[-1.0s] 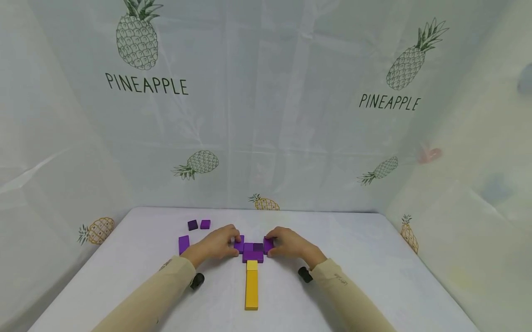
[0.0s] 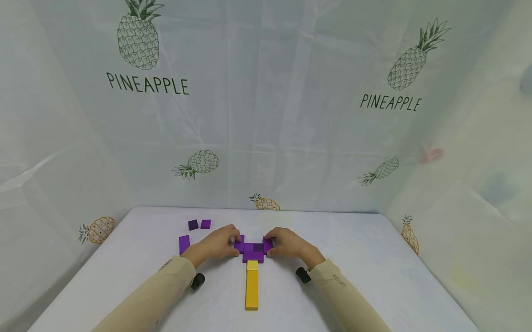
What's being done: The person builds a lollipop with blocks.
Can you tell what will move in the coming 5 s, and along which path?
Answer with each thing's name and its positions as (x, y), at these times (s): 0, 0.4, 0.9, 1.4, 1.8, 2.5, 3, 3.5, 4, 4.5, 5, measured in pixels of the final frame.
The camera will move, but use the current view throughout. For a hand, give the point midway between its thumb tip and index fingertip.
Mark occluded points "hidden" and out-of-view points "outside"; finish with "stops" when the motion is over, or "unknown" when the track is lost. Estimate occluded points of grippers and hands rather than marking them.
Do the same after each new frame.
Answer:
small purple square block: (205, 224) (205, 224) (205, 224) (205, 224) (205, 224) (205, 224) (205, 224) (215, 231) (226, 230) (248, 232) (257, 236)
left hand: (239, 252) (239, 252) (239, 252) (239, 252) (240, 252) (214, 231) (206, 228) (215, 235) (227, 235) (250, 236) (259, 240)

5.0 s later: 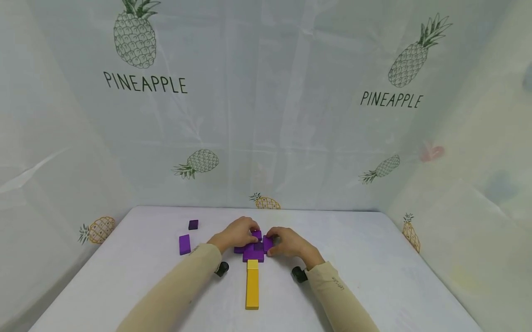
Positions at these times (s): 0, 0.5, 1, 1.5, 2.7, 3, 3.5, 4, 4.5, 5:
left hand: (259, 239) (261, 241) (261, 241) (261, 241) (200, 221) (199, 222) stops

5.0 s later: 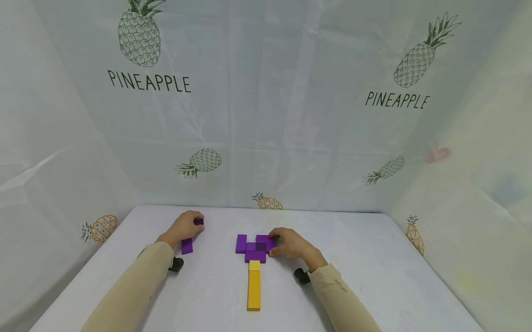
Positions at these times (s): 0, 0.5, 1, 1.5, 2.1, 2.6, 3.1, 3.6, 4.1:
small dark purple square block: (199, 221) (225, 225) (247, 231) (252, 235) stops
left hand: (202, 225) (228, 230) (252, 236) (257, 240) (257, 241) (257, 241) (256, 241) (233, 239) (207, 244)

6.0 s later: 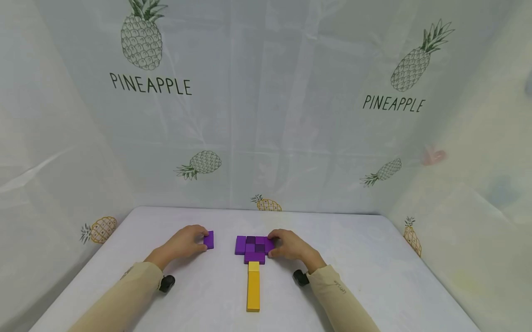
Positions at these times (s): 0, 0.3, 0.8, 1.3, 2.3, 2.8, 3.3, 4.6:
purple rectangular block: (209, 240) (219, 238) (221, 237) (230, 231) (244, 228) (249, 229) (252, 229) (256, 232)
left hand: (205, 245) (216, 243) (219, 239) (227, 233) (241, 229) (247, 230) (249, 231) (253, 234)

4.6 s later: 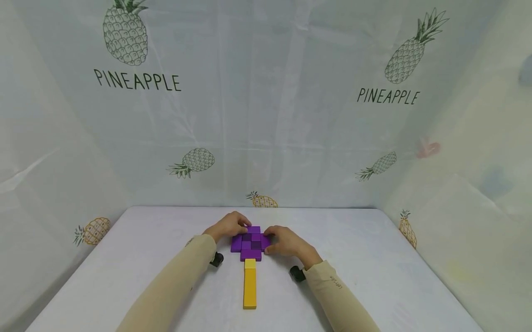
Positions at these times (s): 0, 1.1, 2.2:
left hand: (249, 231) (235, 246) (236, 245)

